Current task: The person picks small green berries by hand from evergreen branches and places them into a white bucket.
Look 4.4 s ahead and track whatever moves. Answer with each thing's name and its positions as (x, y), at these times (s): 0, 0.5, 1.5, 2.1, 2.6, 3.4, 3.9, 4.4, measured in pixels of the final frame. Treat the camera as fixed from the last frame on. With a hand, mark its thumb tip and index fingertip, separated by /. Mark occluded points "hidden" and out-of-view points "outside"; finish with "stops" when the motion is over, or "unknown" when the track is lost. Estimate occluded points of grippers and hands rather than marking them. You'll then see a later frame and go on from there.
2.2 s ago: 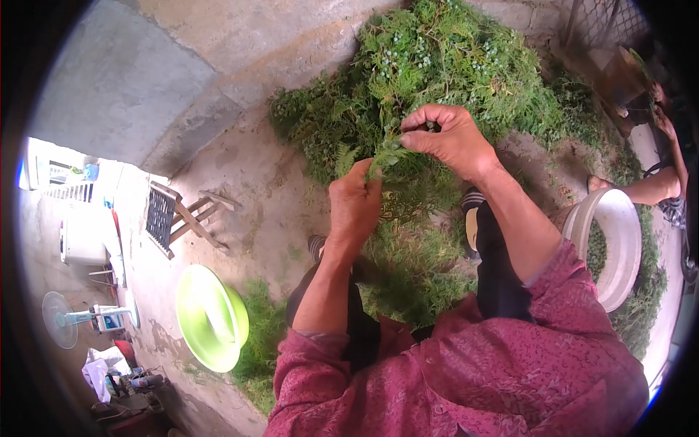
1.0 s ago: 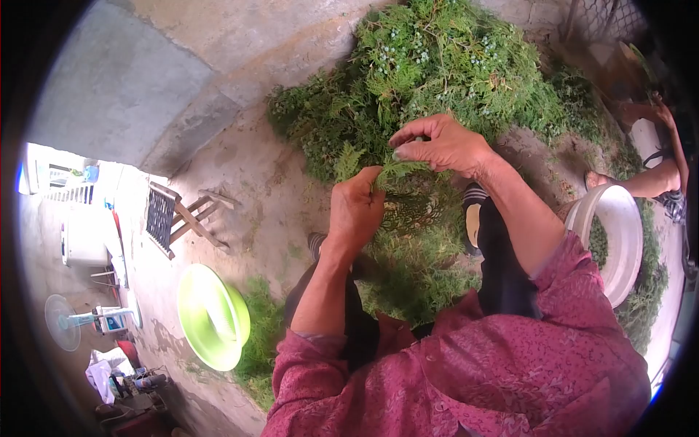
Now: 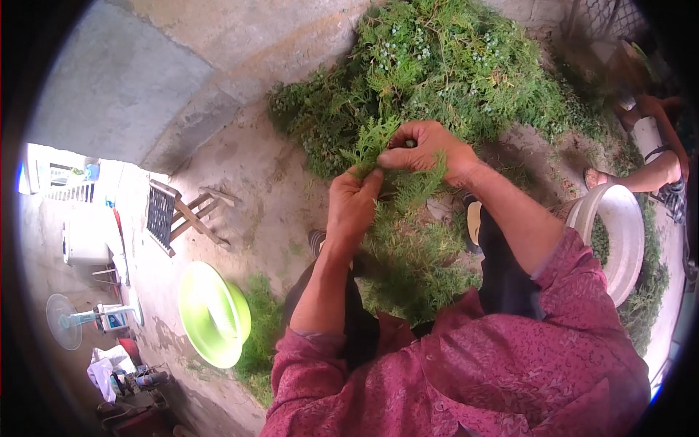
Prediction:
small evergreen sprig: (388, 158) (388, 165) (378, 162) (376, 167) (341, 181) (373, 169) (375, 176) (363, 184)
left hand: (378, 170)/(386, 164) (377, 181)/(377, 173) (369, 168)/(376, 162) (370, 177)/(378, 172) (332, 195)/(342, 190) (399, 190)/(395, 172) (387, 183)/(392, 172) (367, 186)/(370, 176)
right hand: (383, 160)/(389, 155) (380, 163)/(389, 172) (393, 148)/(392, 154) (390, 160)/(392, 156) (415, 119)/(410, 121) (394, 177)/(396, 179) (395, 180)/(384, 174) (410, 157)/(410, 153)

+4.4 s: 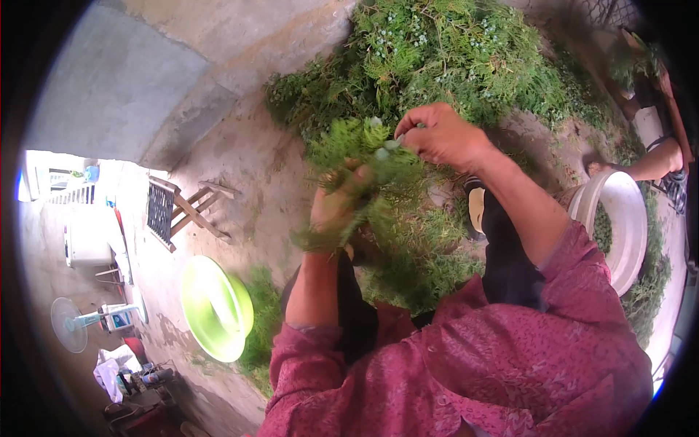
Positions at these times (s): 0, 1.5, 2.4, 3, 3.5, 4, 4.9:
small evergreen sprig: (360, 169) (345, 165) (372, 177) (386, 185) (327, 174) (323, 227) hidden
handful of green berries: hidden (431, 150) (435, 127) (433, 160) (468, 89) hidden hidden
left hand: (364, 171)/(367, 161) (352, 164)/(361, 163) (379, 177)/(388, 172) (393, 194)/(401, 189) (316, 185)/(331, 187) (286, 215)/(302, 219) (318, 386)/(305, 373)
right hand: (408, 141)/(408, 136) (401, 136)/(399, 137) (423, 108)/(417, 113) (405, 142)/(400, 149) (468, 79)/(465, 84) (651, 190)/(649, 183) (611, 209)/(613, 198)

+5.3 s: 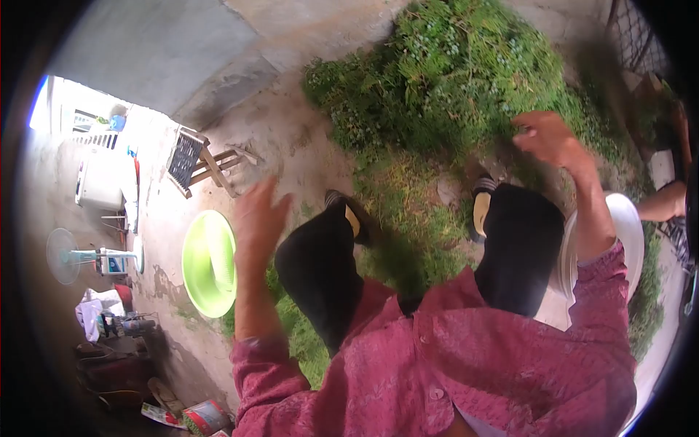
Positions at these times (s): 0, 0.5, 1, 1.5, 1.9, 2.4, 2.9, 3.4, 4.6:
forked evergreen branch with woody stem: hidden hidden (372, 96) (378, 80) (383, 78) (351, 88) (376, 82) (370, 88) (343, 112)
left hand: (289, 203)/(277, 182) (367, 190)/(375, 173) (365, 187)/(368, 170) (376, 168)/(370, 159) (410, 124)/(383, 94) (398, 99)/(389, 98) (333, 77)/(343, 71) (323, 81)/(334, 76) (299, 90)/(303, 98)
right hand: (521, 139)/(521, 123) (384, 99)/(387, 83) (385, 84)/(385, 83) (416, 49)/(413, 53) (423, 53)/(419, 61) (370, 72)/(369, 79) (453, 48)/(446, 52) (408, 94)/(412, 75) (446, 62)/(420, 87)

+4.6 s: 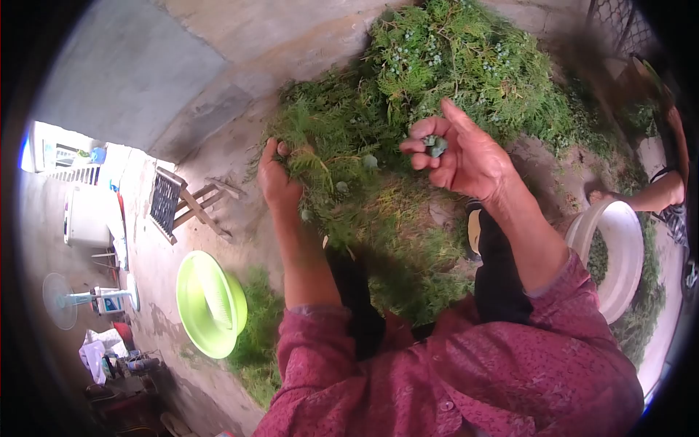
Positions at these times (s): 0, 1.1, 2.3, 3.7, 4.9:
forked evergreen branch with woody stem: (325, 158) (324, 174) (323, 168) (337, 159) (369, 140)
handful of green berries: (435, 145) hidden (422, 172) hidden hidden
left hand: (272, 138)/(278, 148) (279, 136)/(294, 153) (262, 140)/(276, 138) (285, 132)/(297, 130) (357, 164)/(367, 154)
right hand: (448, 100)/(417, 131) (385, 159)/(384, 161) (411, 153)/(403, 157) (383, 175)/(374, 163) (417, 143)/(409, 137)

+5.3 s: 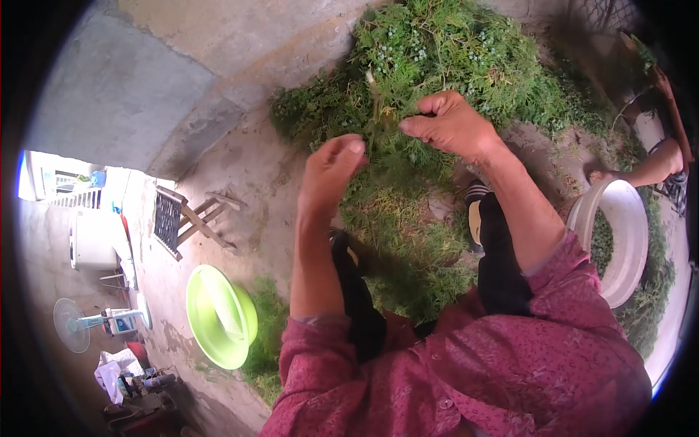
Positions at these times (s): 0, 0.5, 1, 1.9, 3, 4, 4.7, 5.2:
forked evergreen branch with woody stem: (391, 137) (371, 147) (358, 142) (338, 147) (339, 144) (308, 193) (362, 157) (393, 146)
left hand: (361, 143)/(360, 140) (359, 130)/(377, 132) (320, 130)/(342, 124) (293, 138)/(309, 137) (310, 133)/(328, 132) (314, 207)/(331, 197) (337, 165)/(326, 155) (406, 152)/(401, 152)
right hand: (404, 129)/(415, 136) (384, 186)/(383, 177) (400, 148)/(399, 146) (365, 175)/(370, 169) (371, 178)/(378, 177) (609, 214)/(611, 215) (387, 160)/(381, 154) (395, 135)/(395, 133)

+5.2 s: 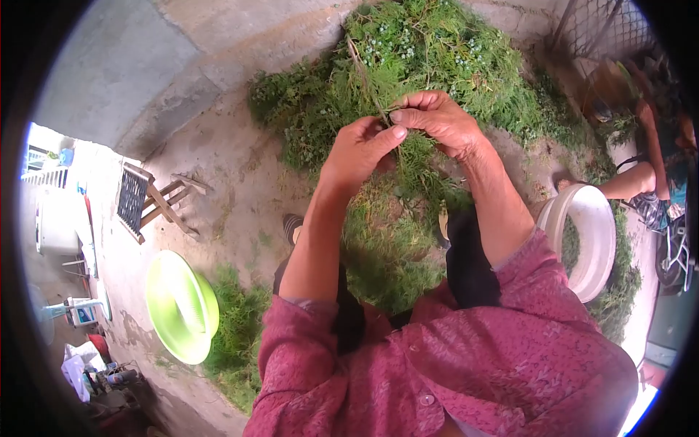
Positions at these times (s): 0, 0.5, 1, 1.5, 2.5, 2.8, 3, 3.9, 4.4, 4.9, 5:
forked evergreen branch with woody stem: (391, 126) (353, 117) (320, 115) (303, 118) (287, 120) (300, 125) (306, 122) (292, 125) (313, 127) (296, 128) (296, 133)
handful of green berries: hidden hidden hidden (399, 131) (366, 168) (367, 156) (367, 157) hidden hidden (398, 134) (390, 138)
left hand: (405, 132)/(397, 134) (350, 123)/(347, 122) (321, 122)/(320, 115) (277, 124)/(271, 122) (251, 126)/(263, 120) (263, 124)/(278, 112) (270, 124)/(280, 110) (268, 124)/(263, 113) (290, 118)/(277, 104) (253, 128)/(261, 114) (255, 127)/(266, 114)
right hand: (395, 115)/(393, 114) (413, 91)/(406, 89) (381, 145)/(373, 131) (396, 132)/(385, 126) (348, 160)/(336, 159) (351, 131)/(341, 132) (349, 129)/(340, 130) (385, 149)/(377, 143) (352, 152)/(356, 142) (392, 115)/(382, 118) (380, 114)/(370, 120)

